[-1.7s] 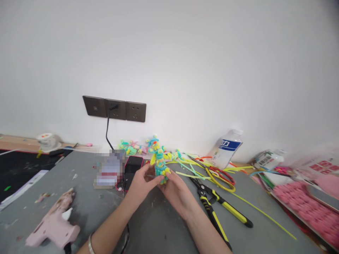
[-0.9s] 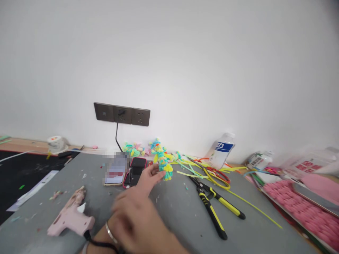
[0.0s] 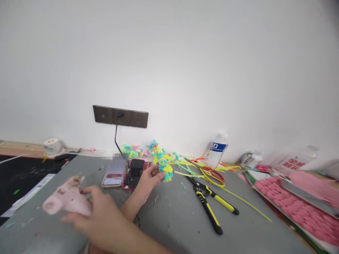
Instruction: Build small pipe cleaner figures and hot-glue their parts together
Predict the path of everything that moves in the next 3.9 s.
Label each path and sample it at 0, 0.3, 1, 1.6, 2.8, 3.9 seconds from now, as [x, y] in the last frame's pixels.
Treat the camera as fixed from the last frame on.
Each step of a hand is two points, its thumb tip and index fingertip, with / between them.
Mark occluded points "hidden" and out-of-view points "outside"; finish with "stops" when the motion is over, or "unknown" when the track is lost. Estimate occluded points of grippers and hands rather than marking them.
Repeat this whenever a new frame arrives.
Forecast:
pink hot glue gun: [69, 198] [177, 166] [193, 173] [192, 174] stops
left hand: [167, 172]/[165, 167] [163, 169]/[161, 165] [161, 170]/[159, 163] [163, 174]/[162, 164] stops
right hand: [56, 228]/[79, 195] [171, 179]/[165, 177] [197, 175]/[185, 182] [195, 178]/[184, 186] [195, 179]/[184, 187] [191, 182]/[190, 191]

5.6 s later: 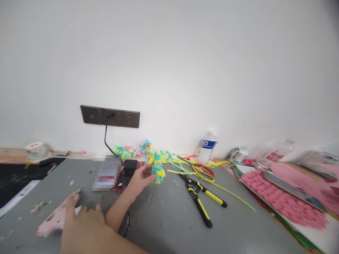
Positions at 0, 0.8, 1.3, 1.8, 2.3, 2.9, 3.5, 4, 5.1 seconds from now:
teal and yellow pipe cleaner figure: [157, 169] [155, 164] [154, 164] [152, 162] [153, 162] [154, 163] [155, 165] [156, 166] [158, 166]
tiny teal pipe cleaner piece: [176, 185] [178, 184] [176, 174] [167, 163] [168, 163] [167, 164] [167, 166] [169, 162] [162, 168]
left hand: [159, 175]/[157, 168] [156, 172]/[153, 164] [155, 171]/[153, 163] [153, 169]/[151, 161] [154, 170]/[150, 162] [155, 171]/[152, 163] [155, 172]/[153, 164] [156, 172]/[153, 164] [157, 175]/[156, 166]

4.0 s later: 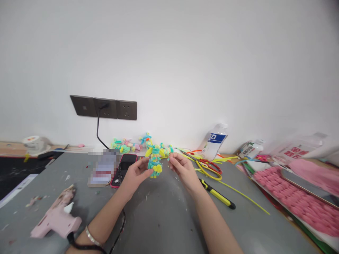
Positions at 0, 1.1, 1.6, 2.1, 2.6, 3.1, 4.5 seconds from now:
tiny teal pipe cleaner piece: [169, 157] [161, 164] [161, 164] [161, 164] [161, 165] [160, 162] hidden
right hand: [169, 157]/[169, 161] [162, 164]/[162, 167] [162, 163]/[163, 168] [162, 164]/[163, 168] [162, 164]/[163, 169] [164, 162]/[164, 166] [161, 165]/[159, 168]

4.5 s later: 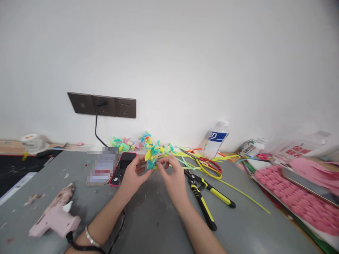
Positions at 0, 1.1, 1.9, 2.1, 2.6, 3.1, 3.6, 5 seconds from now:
right hand: [160, 163]/[159, 167] [161, 164]/[160, 168] [161, 163]/[160, 167] [161, 163]/[160, 167] [161, 163]/[160, 167] [161, 164]/[160, 168] [166, 159]/[165, 161] [159, 164]/[159, 168]

